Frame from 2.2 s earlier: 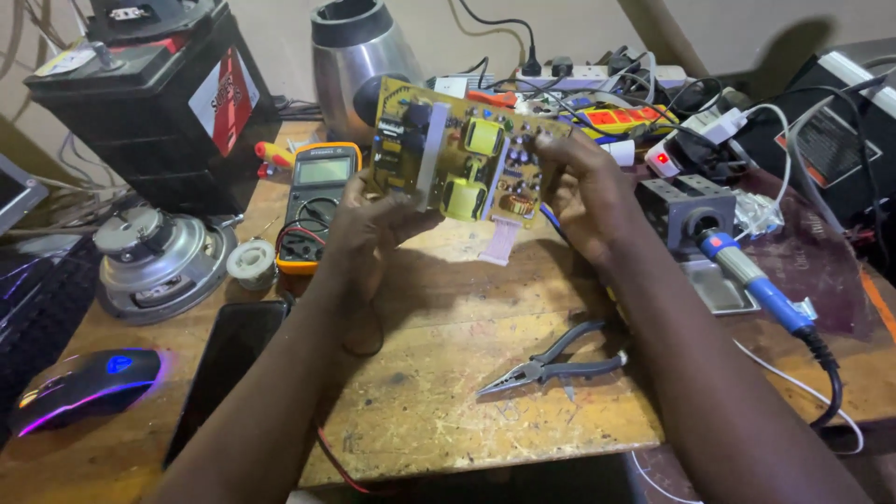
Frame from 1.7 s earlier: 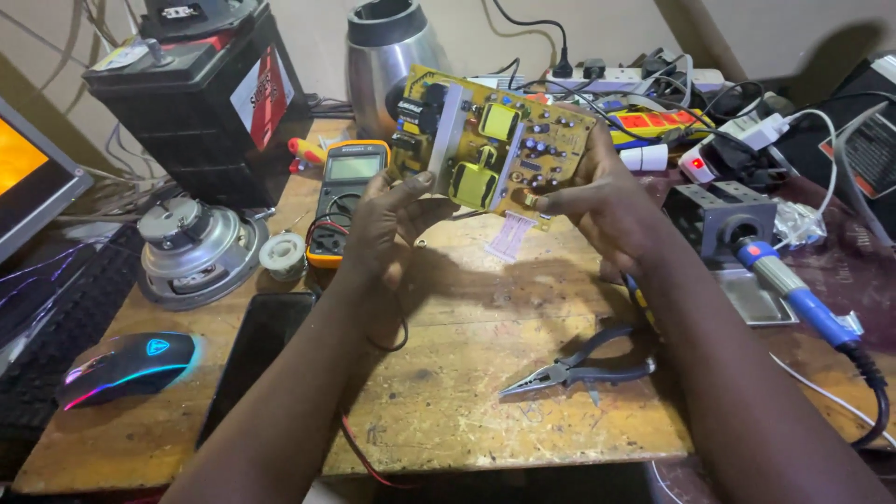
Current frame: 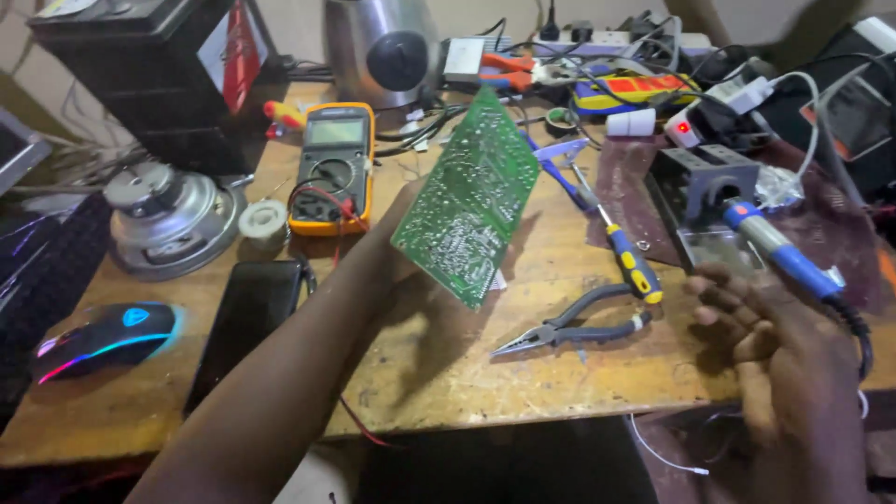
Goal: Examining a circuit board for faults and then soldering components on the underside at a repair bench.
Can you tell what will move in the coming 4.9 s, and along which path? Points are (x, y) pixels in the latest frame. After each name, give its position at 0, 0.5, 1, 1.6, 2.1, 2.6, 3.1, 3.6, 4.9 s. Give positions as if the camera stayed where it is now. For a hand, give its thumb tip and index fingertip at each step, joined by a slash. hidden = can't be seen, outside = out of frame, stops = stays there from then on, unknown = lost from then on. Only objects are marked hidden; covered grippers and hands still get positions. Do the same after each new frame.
circuit board: (468, 199) (464, 214) (461, 206) (461, 228) (466, 225) (464, 230) (465, 229) (466, 231) (483, 235)
blue soldering iron: (777, 249) (785, 252) (788, 214) (657, 98) (631, 137) (609, 149) (615, 140) (612, 142) (571, 162)
left hand: (475, 203)/(488, 207) (479, 189)/(497, 208) (442, 167)/(452, 179) (448, 163)/(458, 177) (453, 164)/(462, 162) (447, 172)/(461, 169) (454, 169)/(466, 170) (455, 168)/(467, 173) (455, 164)/(457, 170)
right hand: (765, 272)/(705, 276) (820, 256)/(795, 241) (889, 215)/(838, 198) (659, 89)/(647, 89) (623, 109)/(622, 133) (601, 125)/(599, 142) (608, 115)/(600, 141) (608, 114)/(591, 136) (565, 128)/(539, 161)

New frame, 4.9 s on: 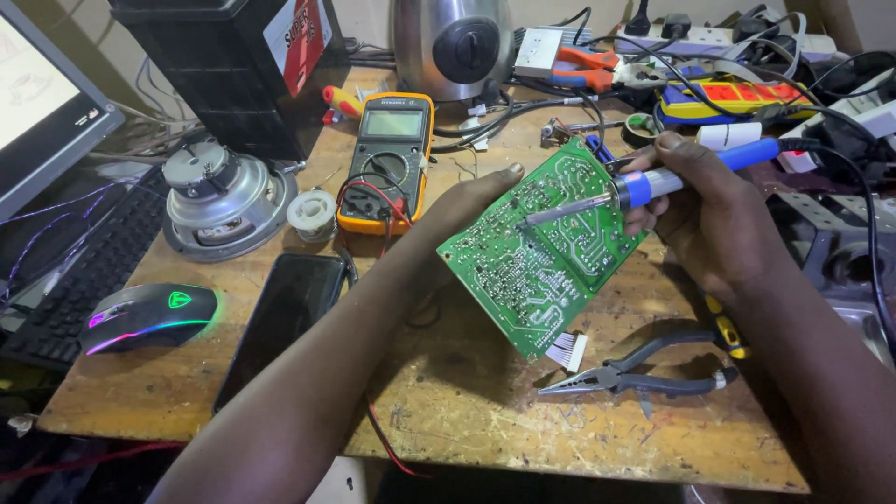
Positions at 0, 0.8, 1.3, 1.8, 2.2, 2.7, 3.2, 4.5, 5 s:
circuit board: (543, 249) (569, 263) (563, 272) (588, 255) stops
blue soldering iron: (665, 181) (713, 157) (647, 184) (687, 146) (689, 154) (704, 147) (675, 149) (679, 153) (698, 146)
white solder wire spool: (312, 214) (312, 214) (312, 214) (312, 214) (361, 203) (453, 183) (548, 193) (578, 215) (566, 227)
left hand: (522, 169)/(519, 173) (528, 198)/(538, 220) (534, 251)/(507, 250) (455, 149)/(474, 145) (342, 225)/(326, 189) (459, 172)/(462, 146) (537, 162)/(568, 154) (633, 237)/(598, 231) (580, 170)/(544, 185)
right hand: (663, 140)/(626, 176) (723, 117)/(688, 146) (614, 187)/(600, 173) (669, 137)/(650, 131) (670, 144)/(646, 144) (698, 129)/(668, 126) (651, 147)/(633, 135) (631, 191)/(654, 153) (646, 179)/(668, 145)

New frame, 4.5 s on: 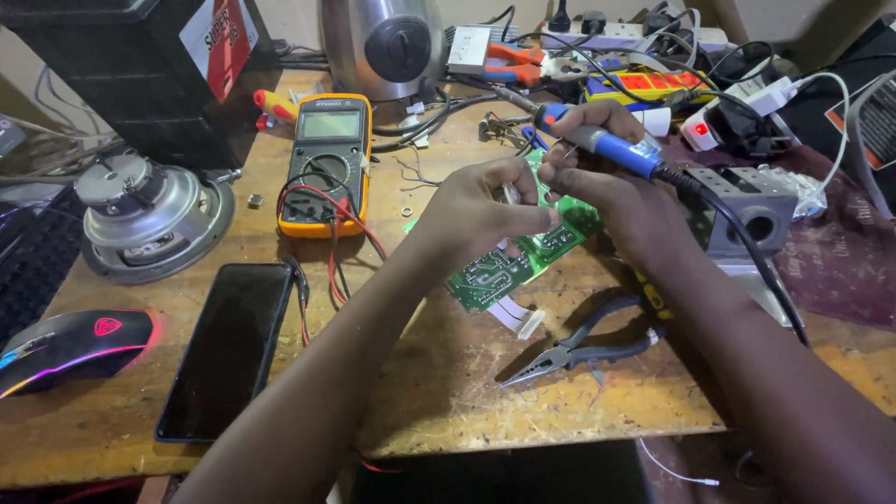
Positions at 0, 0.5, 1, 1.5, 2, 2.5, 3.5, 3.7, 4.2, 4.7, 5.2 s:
circuit board: (521, 252) (521, 252) (521, 252) (521, 252) (521, 252) (507, 231) (516, 230) (522, 231) (539, 172) (551, 175) (552, 176)
blue soldering iron: (588, 136) (603, 128) (595, 132) (588, 138) (603, 131) (584, 146) (598, 131) (611, 125) (656, 96) (647, 104) (749, 78)
white solder wire spool: (507, 200) (497, 213) (488, 226) (484, 222) hidden hidden (396, 189) (396, 181) hidden hidden hidden
left hand: (558, 217)/(526, 214) (504, 158)/(473, 174) (528, 193)/(531, 191) (535, 188)/(525, 190) (479, 181)/(491, 176) (450, 192)/(459, 178) (442, 164)/(429, 155) (431, 145)/(427, 129) (484, 140)/(479, 143) (507, 176)/(491, 192) (509, 170)/(493, 190)
right hand: (550, 174)/(567, 137) (562, 162)/(578, 129) (555, 166)/(569, 135) (550, 168)/(559, 139) (570, 163)/(568, 131) (563, 196)/(547, 137) (553, 188)/(568, 110) (569, 170)/(586, 111) (596, 128)/(636, 86) (596, 146)/(626, 99) (787, 37)/(737, 58)

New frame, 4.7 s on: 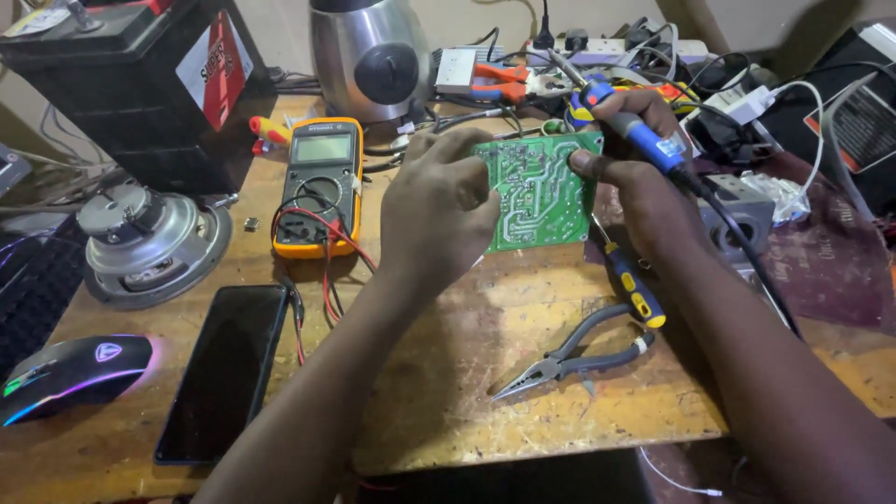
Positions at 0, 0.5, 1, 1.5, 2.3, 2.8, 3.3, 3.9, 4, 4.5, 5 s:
blue soldering iron: (623, 120) (718, 94) (665, 122) (663, 124) (671, 130) (671, 134) (669, 134) (675, 129) (671, 132) (684, 124) (674, 131)
right hand: (578, 162)/(603, 116) (750, 56)/(705, 75) (688, 94)/(647, 109) (683, 104)/(660, 111) (682, 115)/(677, 127) (683, 125)/(676, 136) (688, 113)/(680, 144) (693, 117)/(680, 129) (685, 122)/(670, 128) (704, 112)/(704, 131) (688, 120)/(679, 131)

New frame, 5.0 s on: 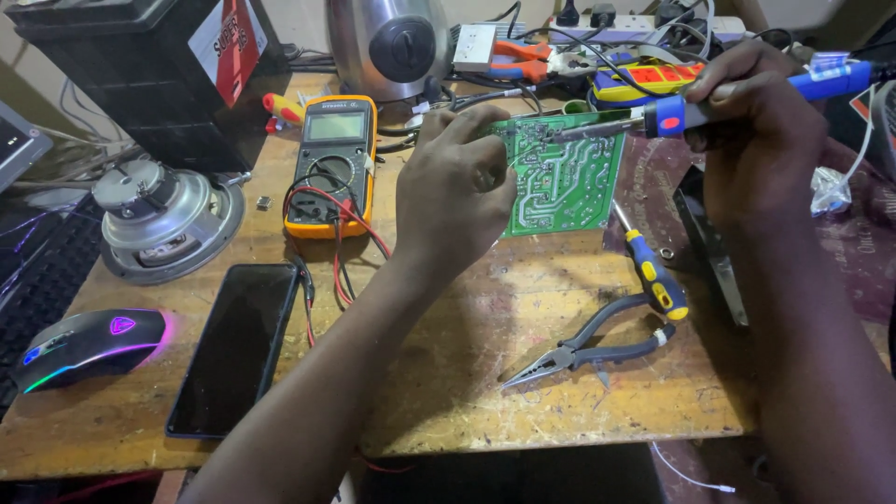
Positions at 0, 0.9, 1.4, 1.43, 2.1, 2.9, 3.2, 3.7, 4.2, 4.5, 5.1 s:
blue soldering iron: (707, 109) (710, 105) (708, 106) (707, 105) (699, 109) (698, 110) (703, 108) (731, 97) (714, 103) (713, 104) (720, 111)
right hand: (724, 97)/(713, 109) (735, 89)/(722, 102) (730, 87)/(712, 101) (729, 88)/(712, 102) (720, 93)/(707, 109) (719, 98)/(706, 110) (722, 95)/(711, 102) (756, 84)/(753, 90) (734, 89)/(729, 97) (732, 90)/(723, 108) (747, 108)/(737, 120)

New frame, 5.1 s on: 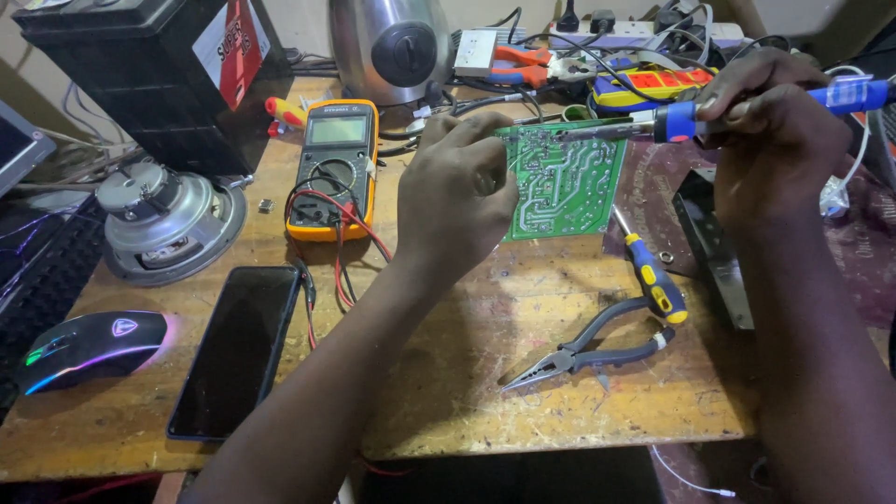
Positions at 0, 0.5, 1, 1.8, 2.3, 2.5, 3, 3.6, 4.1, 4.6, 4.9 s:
blue soldering iron: (720, 116) (720, 117) (719, 115) (690, 118) stops
right hand: (746, 113)/(736, 126) (752, 110)/(746, 129) (747, 105)/(740, 123) (718, 100)/(707, 132) (715, 101)/(709, 132) (713, 100)/(702, 130) (712, 100)/(704, 132) (707, 104)/(697, 127) (703, 103)/(696, 126) (700, 107)/(700, 118) (705, 97)/(692, 123)

